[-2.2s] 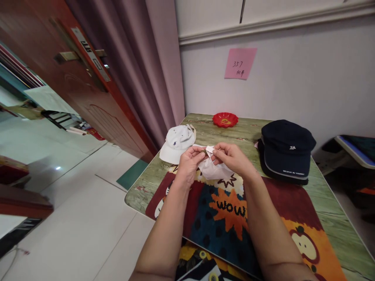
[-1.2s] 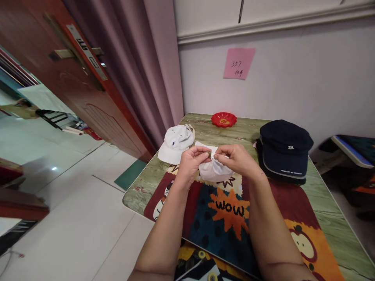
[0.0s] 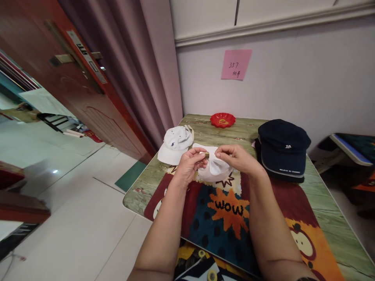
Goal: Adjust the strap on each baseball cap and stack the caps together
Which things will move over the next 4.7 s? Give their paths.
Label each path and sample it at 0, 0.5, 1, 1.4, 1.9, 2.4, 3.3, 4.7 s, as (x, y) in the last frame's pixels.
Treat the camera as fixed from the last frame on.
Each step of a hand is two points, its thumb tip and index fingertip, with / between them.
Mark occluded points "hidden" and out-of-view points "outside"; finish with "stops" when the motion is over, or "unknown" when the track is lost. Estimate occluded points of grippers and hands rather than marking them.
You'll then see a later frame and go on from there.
white CK logo baseball cap: (212, 166) (211, 167) (211, 167) (212, 167) (211, 165) (214, 154) (208, 137) (287, 139)
left hand: (208, 154)/(205, 152) (206, 154)/(203, 152) (207, 151)/(206, 142) (209, 155)/(208, 158) (199, 167)/(205, 155) (179, 136)/(189, 135) (193, 146)/(193, 141) (206, 166)/(207, 164)
right hand: (217, 156)/(217, 161) (214, 158)/(214, 160) (216, 157)/(215, 160) (217, 155)/(215, 159) (229, 172)/(220, 161) (236, 139)/(227, 138) (229, 139)/(225, 140) (310, 153)/(317, 151)

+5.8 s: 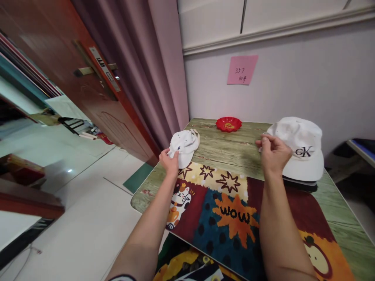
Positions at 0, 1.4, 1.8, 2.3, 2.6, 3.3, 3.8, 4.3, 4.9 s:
white baseball cap with pony logo: (182, 148) (227, 162) (225, 152) (226, 164) (228, 173) (227, 176) (225, 175) (226, 175) (229, 179)
left hand: (178, 152)/(171, 150) (203, 150)/(204, 150) (208, 144)/(209, 140) (217, 154)/(213, 155) (219, 160)/(215, 157) (213, 159)/(214, 156) (210, 155)/(207, 151) (212, 157)/(212, 152) (213, 162)/(216, 157)
right hand: (265, 137)/(262, 136) (239, 143)/(236, 139) (246, 139)/(242, 136) (240, 161)/(235, 153) (232, 161)/(232, 162) (223, 152)/(225, 158) (220, 152)/(220, 157) (221, 155)/(223, 161) (220, 159)/(221, 164)

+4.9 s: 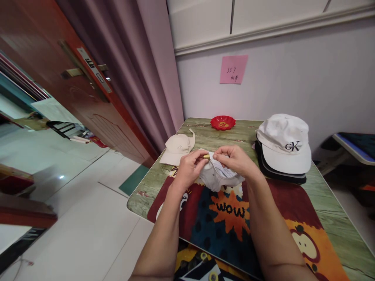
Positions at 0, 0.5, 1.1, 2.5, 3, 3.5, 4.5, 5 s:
white baseball cap with pony logo: (217, 173) (216, 174) (214, 175) (213, 175) (214, 170) (213, 169) (208, 162) (213, 137)
left hand: (207, 160)/(210, 155) (206, 162)/(209, 158) (206, 164)/(208, 160) (206, 162)/(203, 165) (191, 151)/(193, 149) (184, 153)/(200, 149) (187, 149)/(196, 143) (186, 145)/(199, 144)
right hand: (214, 157)/(215, 162) (210, 158)/(212, 162) (211, 162)/(213, 164) (216, 166)/(213, 162) (236, 154)/(233, 155) (228, 136)/(220, 139) (228, 138)/(221, 138) (228, 141)/(227, 130)

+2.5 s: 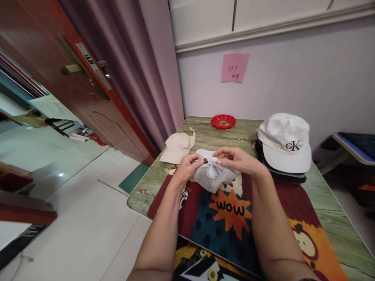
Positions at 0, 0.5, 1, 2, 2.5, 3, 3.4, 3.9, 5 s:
white baseball cap with pony logo: (214, 173) (215, 168) (214, 168) (209, 160) (215, 135) (290, 135) (288, 130) (284, 136) (285, 140)
beige baseball cap: (177, 147) (177, 147) (177, 147) (177, 147) (177, 147) (177, 147) (177, 147) (177, 147) (192, 138)
left hand: (206, 161)/(204, 163) (192, 150)/(193, 147) (185, 151)/(200, 147) (187, 147)/(197, 141) (186, 143)/(199, 142) (198, 153)/(204, 154) (200, 155)/(204, 155) (200, 158)/(203, 157) (192, 158)/(188, 156)
right hand: (217, 164)/(214, 160) (237, 153)/(234, 154) (229, 135)/(220, 138) (228, 137)/(222, 136) (230, 139)/(228, 128) (307, 149)/(316, 147) (306, 146)/(315, 145) (292, 147)/(313, 144) (241, 139)/(240, 142)

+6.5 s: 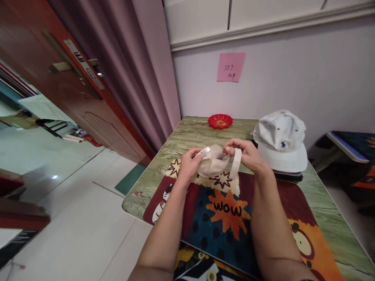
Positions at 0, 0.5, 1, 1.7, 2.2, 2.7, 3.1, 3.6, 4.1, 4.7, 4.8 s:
beige baseball cap: (214, 162) (206, 167) (209, 166) (205, 167) (207, 169) stops
left hand: (205, 156)/(206, 152) (203, 156)/(201, 157) (209, 156)/(207, 152) (202, 156)/(200, 151) (203, 160)/(203, 155) (207, 163)/(207, 158) (207, 162)/(206, 157) (206, 165)/(205, 159) (203, 164)/(206, 161) (204, 163)/(205, 158) (205, 163)/(206, 158)
right hand: (226, 149)/(226, 153) (210, 150)/(211, 155) (206, 151)/(212, 157) (207, 150)/(209, 158) (210, 154)/(212, 163) (213, 159)/(215, 168) (209, 158)/(211, 162) (214, 160)/(214, 164) (210, 161)/(210, 165) (215, 160)/(215, 163) (214, 160)/(214, 163)

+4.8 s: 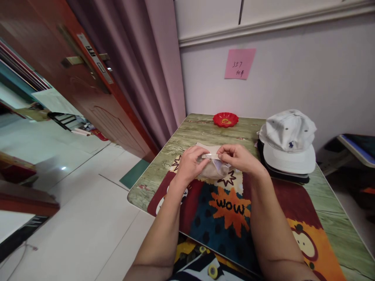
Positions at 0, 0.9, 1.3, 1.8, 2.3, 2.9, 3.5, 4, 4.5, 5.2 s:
beige baseball cap: (215, 165) (215, 167) (210, 161) (212, 163) (214, 164) (216, 163) (219, 165) (229, 160) (235, 158) (232, 162)
left hand: (210, 159)/(210, 155) (215, 161)/(215, 155) (207, 156)/(205, 157) (207, 154)/(208, 155) (213, 156)/(212, 156) (215, 157)/(211, 156) (220, 159)/(217, 161) (229, 145)/(221, 152) (223, 120)/(223, 128) (211, 136)/(226, 137)
right hand: (219, 157)/(218, 160) (219, 144)/(213, 151) (225, 161)/(224, 162) (219, 154)/(218, 159) (216, 155)/(219, 161) (222, 162)/(221, 163) (222, 160)/(221, 163) (236, 145)/(234, 150) (259, 151)/(244, 148) (244, 135)/(234, 133)

